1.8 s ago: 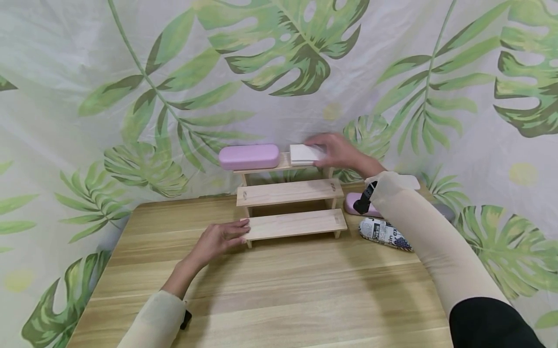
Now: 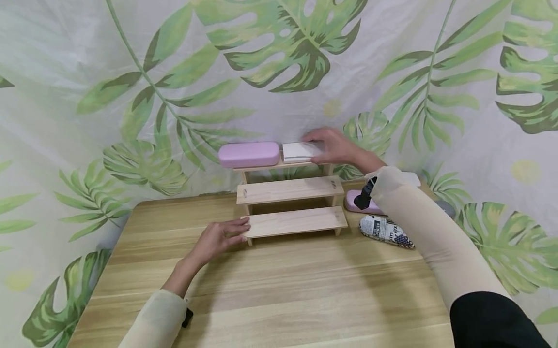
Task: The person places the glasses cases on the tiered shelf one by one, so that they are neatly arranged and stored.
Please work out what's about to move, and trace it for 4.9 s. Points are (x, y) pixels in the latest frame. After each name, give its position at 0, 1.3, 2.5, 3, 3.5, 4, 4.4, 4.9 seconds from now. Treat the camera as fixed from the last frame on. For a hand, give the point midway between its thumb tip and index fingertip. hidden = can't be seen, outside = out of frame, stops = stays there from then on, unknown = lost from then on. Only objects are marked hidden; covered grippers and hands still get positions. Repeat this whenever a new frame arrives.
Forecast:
right hand: (296, 152) (339, 164) (365, 210) (365, 221) (368, 225) stops

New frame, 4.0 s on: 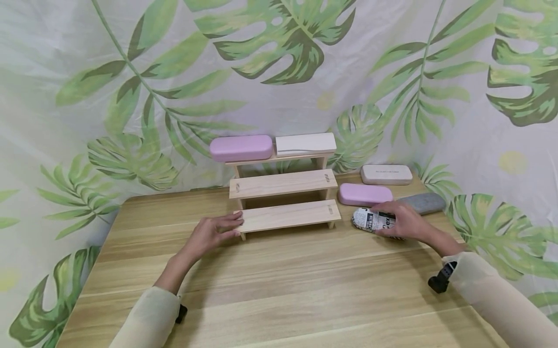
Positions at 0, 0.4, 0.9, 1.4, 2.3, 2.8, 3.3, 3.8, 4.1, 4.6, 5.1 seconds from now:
newspaper-print glasses case: (380, 222) (380, 222) (380, 221) (381, 217) (373, 210) (363, 206) (351, 202) (341, 196) (336, 193) (328, 190) (318, 189)
right hand: (361, 220) (362, 221) (363, 220) (364, 215) (358, 210) (347, 206) (335, 203) (325, 197) (321, 194) (313, 191) (304, 190)

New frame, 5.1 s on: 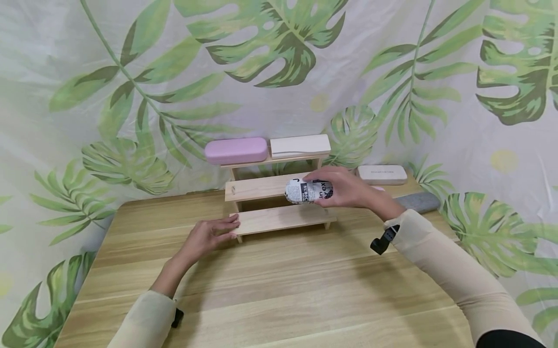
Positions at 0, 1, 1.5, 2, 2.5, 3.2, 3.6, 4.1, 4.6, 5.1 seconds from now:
newspaper-print glasses case: (313, 190) (292, 187) (283, 187) (274, 186) (267, 185) (258, 185) (253, 186) (249, 185) stops
right hand: (299, 191) (278, 187) (270, 187) (261, 185) (253, 185) (244, 186) (240, 185) (236, 185) stops

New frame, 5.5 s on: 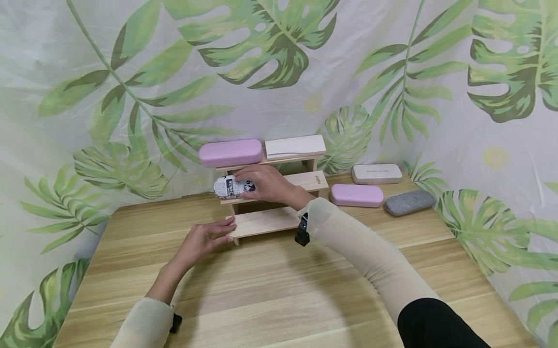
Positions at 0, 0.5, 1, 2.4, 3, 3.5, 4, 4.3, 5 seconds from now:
right hand: (229, 188) (228, 187) (234, 186) (285, 187) (313, 187) (331, 187) (340, 189) (344, 191) (342, 194)

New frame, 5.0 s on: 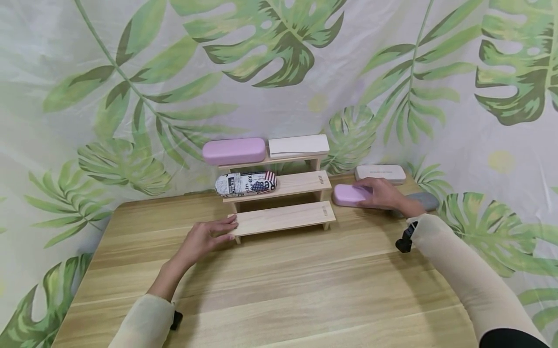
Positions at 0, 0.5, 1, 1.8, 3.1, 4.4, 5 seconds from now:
lilac glasses case: (358, 195) (359, 197) (361, 195) (365, 186) (344, 177) (320, 177) (318, 177)
right hand: (345, 194) (344, 195) (347, 193) (350, 185) (331, 178) (307, 179) (305, 180)

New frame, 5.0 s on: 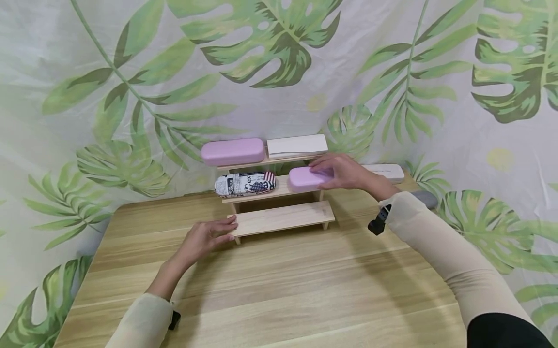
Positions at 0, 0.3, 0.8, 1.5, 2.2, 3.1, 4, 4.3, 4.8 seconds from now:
right hand: (304, 180) (300, 179) (295, 179) (294, 179) (306, 179) (343, 182) (372, 190) (377, 192) (386, 198)

